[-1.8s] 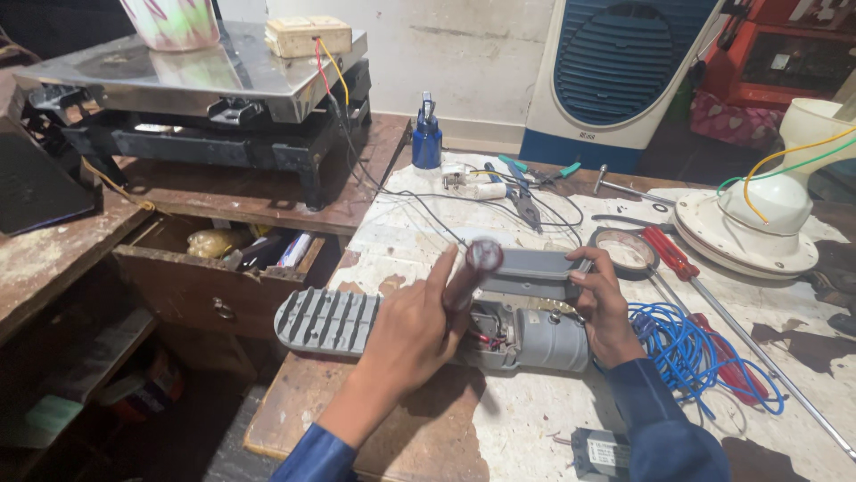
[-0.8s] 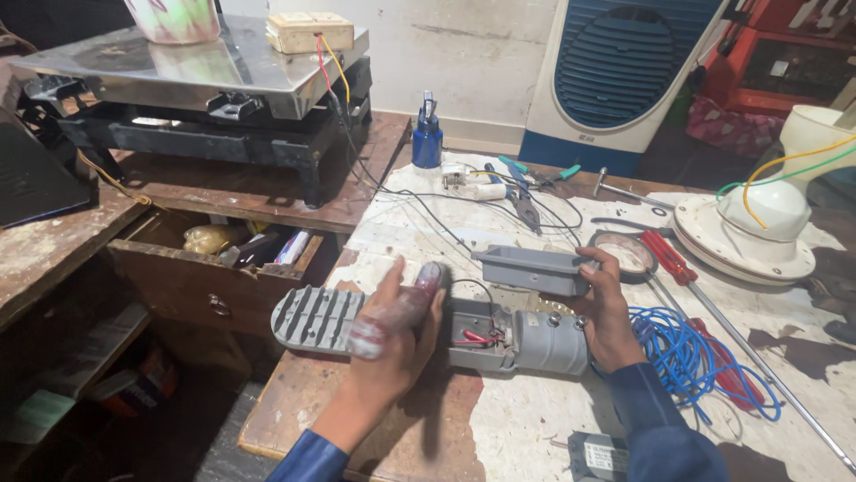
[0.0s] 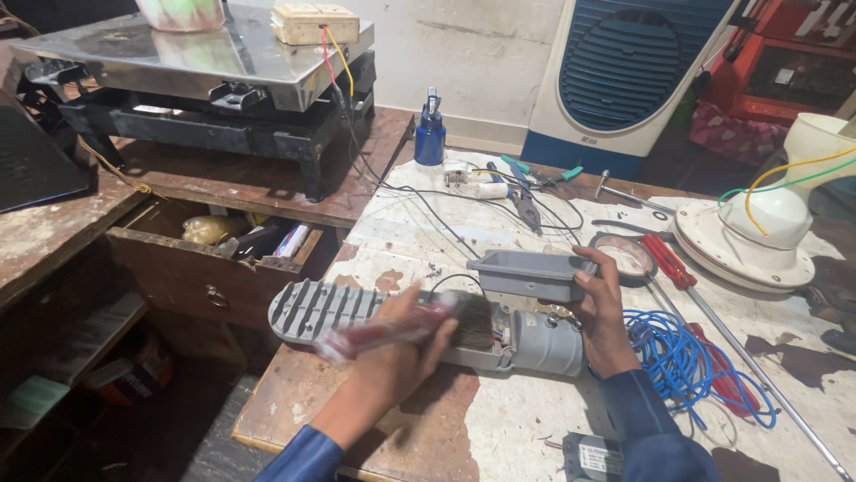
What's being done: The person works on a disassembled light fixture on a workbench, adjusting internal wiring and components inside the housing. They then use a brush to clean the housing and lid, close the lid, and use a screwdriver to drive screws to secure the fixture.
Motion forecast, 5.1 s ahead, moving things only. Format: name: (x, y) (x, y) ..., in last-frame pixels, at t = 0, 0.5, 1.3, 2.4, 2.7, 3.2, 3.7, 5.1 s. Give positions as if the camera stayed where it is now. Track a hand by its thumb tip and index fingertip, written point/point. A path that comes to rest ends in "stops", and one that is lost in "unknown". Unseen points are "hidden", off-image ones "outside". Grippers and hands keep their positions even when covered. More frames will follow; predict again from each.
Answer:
red-handled paintbrush: (412, 325) (439, 321) (428, 307) (342, 280) (427, 289) (494, 339) (414, 283) (504, 348)
left hand: (449, 316)/(417, 275) (469, 327)/(458, 299) (453, 309)/(423, 294) (400, 283)/(365, 271) (436, 310)/(407, 263) (466, 340)/(468, 286) (452, 304)/(425, 281) (469, 334)/(473, 294)

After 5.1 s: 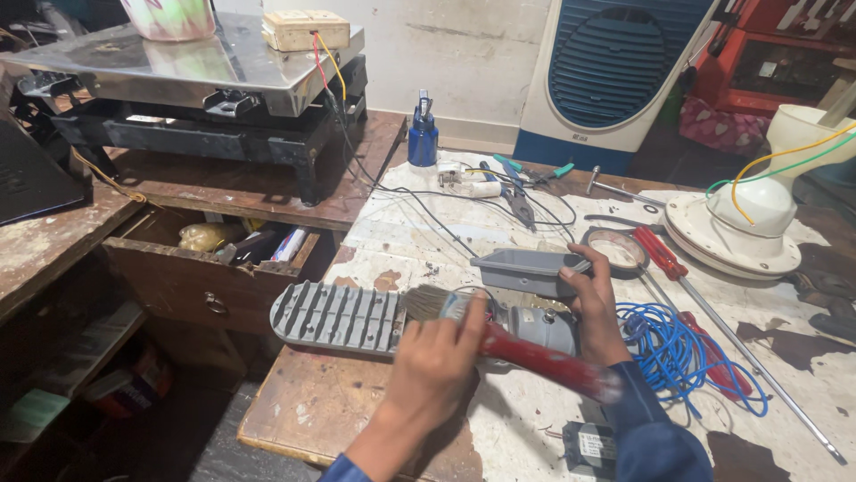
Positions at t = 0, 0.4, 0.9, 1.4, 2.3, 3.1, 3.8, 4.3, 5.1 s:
red-handled paintbrush: (502, 343) (359, 271) (483, 340) (390, 298) (298, 271) (315, 239) (345, 256) stops
gray light fixture lid: (528, 272) (528, 272) (528, 271) (521, 274) (526, 273) (520, 270) (514, 277) (490, 269) (482, 272)
left hand: (467, 331)/(470, 291) (410, 279)/(388, 272) (461, 323)/(458, 283) (424, 299)/(383, 273) (347, 266)/(338, 258) (351, 220)/(312, 243) (427, 238)/(396, 216) (455, 286)/(424, 231) (435, 242)/(411, 227)
right hand: (569, 274)/(569, 247) (568, 274)/(568, 246) (569, 272)/(568, 246) (569, 268)/(565, 246) (594, 261)/(573, 246) (566, 294)/(564, 248) (574, 268)/(556, 249) (559, 257)/(539, 265) (545, 273)/(522, 285)

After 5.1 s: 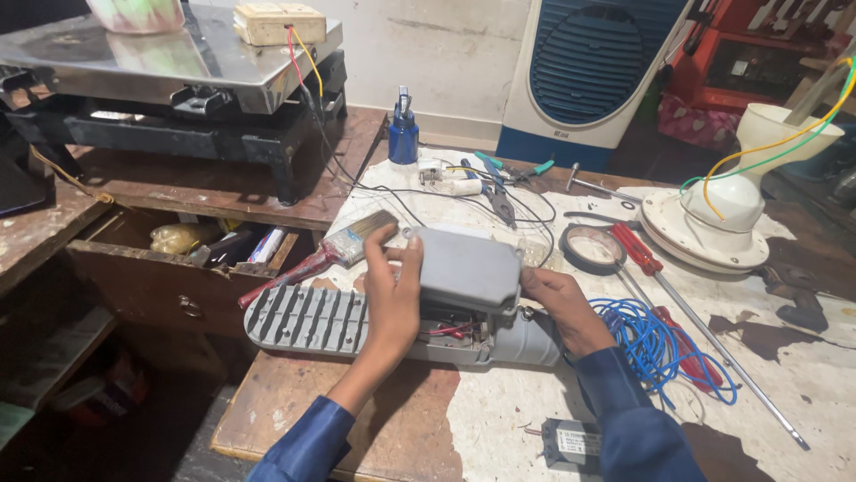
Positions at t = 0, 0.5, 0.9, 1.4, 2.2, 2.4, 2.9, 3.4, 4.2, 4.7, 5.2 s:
gray light fixture lid: (464, 270) (464, 279) (437, 286) (432, 309) (441, 318) (440, 315) (441, 317) (446, 322) (437, 312) stops
left hand: (416, 242)/(392, 226) (453, 332)/(432, 219) (436, 333)/(397, 235) (429, 350)/(412, 274) (425, 371)/(442, 271) (434, 361)/(436, 260) (459, 312)/(443, 218) (495, 283)/(474, 221) (381, 284)/(375, 239) (380, 334)/(381, 253) (363, 356)/(367, 293)
right hand: (526, 271)/(504, 283) (516, 275)/(497, 282) (510, 274)/(494, 289) (511, 272)/(501, 289) (485, 311)/(484, 294) (492, 341)/(478, 288) (491, 350)/(482, 295) (493, 354)/(486, 299) (486, 361)/(491, 289) (488, 360)/(490, 304) (488, 361)/(491, 303)

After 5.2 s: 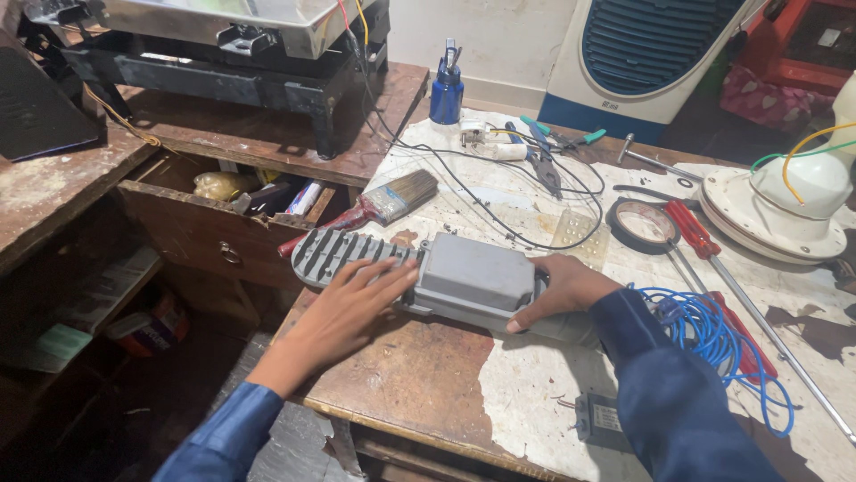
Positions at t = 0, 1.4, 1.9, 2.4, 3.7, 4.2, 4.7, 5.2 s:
shorter red-handled screwdriver: (724, 308) (697, 321) (710, 322) (621, 154) (439, 203) (447, 205) (447, 206) (456, 207)
left hand: (395, 315)/(403, 252) (768, 369)/(779, 360) (777, 370)/(792, 352) (628, 172)/(626, 113) (418, 190)/(380, 186) (426, 190)/(379, 181) (427, 190)/(379, 182) (443, 192)/(394, 180)
right hand: (519, 331)/(526, 274) (521, 279)/(516, 275) (536, 275)/(533, 285) (544, 278)/(539, 285) (524, 260)/(522, 243) (520, 272)/(501, 243) (517, 273)/(508, 246) (519, 270)/(517, 260)

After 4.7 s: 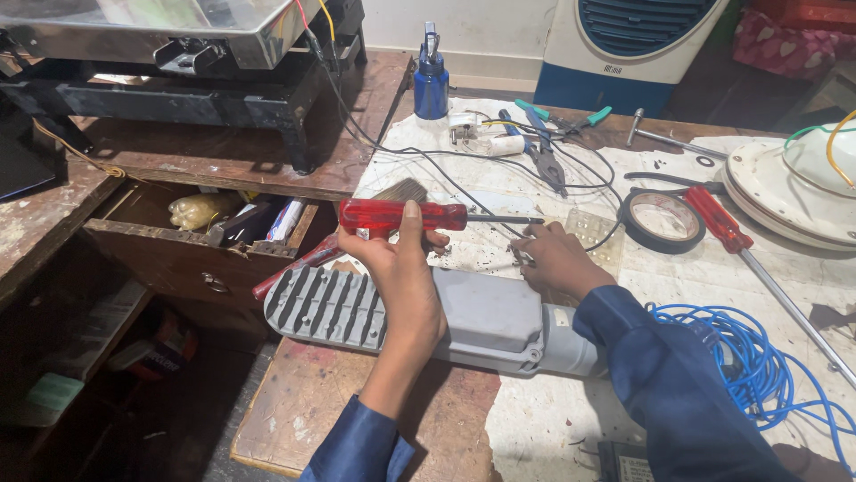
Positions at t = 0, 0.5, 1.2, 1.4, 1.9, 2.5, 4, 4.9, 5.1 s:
shorter red-handled screwdriver: (439, 217) (447, 218) (439, 224) (435, 226) (415, 222) (424, 232) (414, 232) stops
small metal screw: hidden hidden hidden hidden hidden hidden (442, 236) (455, 220) (456, 218)
left hand: (411, 208)/(358, 200) (430, 207)/(375, 196) (417, 216)/(366, 204) (418, 216)/(366, 203) (411, 221)/(337, 209) (438, 237)/(362, 213) (424, 239)/(351, 215) (414, 240)/(354, 222) (412, 239)/(355, 225)
right hand: (525, 274)/(512, 244) (526, 271)/(523, 259) (527, 268)/(527, 260) (518, 273)/(518, 261) (492, 257)/(488, 245) (476, 256)/(451, 218) (448, 240)/(448, 237) (457, 218)/(451, 210) (456, 216)/(452, 208)

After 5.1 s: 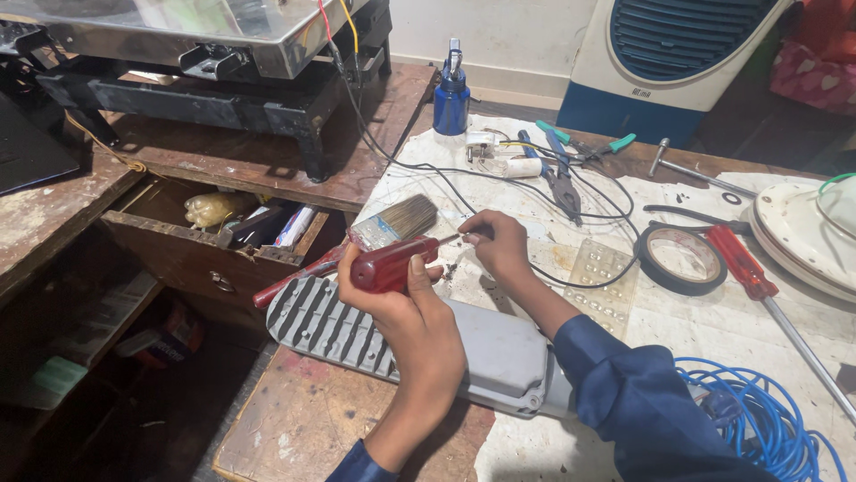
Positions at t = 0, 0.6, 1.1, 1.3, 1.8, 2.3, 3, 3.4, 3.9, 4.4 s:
shorter red-handled screwdriver: (413, 254) (412, 252) (411, 252) (410, 251) (412, 251) (438, 241) (364, 208) (313, 248) (305, 275) (320, 267)
small metal screw: (465, 237) (469, 233) (468, 231) (466, 231) (472, 228) (502, 217) (486, 217) (446, 253) (412, 296) (411, 315)
left hand: (415, 261)/(358, 242) (405, 260)/(346, 248) (406, 259)/(346, 246) (406, 259)/(347, 245) (407, 259)/(350, 245) (442, 254)/(376, 228) (360, 206)/(194, 172) (321, 243)/(143, 200) (321, 274)/(176, 220) (329, 269)/(216, 195)
right hand: (465, 235)/(461, 227) (472, 233)/(470, 227) (468, 230)/(464, 222) (468, 230)/(464, 221) (474, 227)/(470, 219) (508, 218)/(501, 207) (484, 226)/(488, 208) (447, 259)/(450, 243) (411, 304)/(412, 282) (407, 325)/(413, 311)

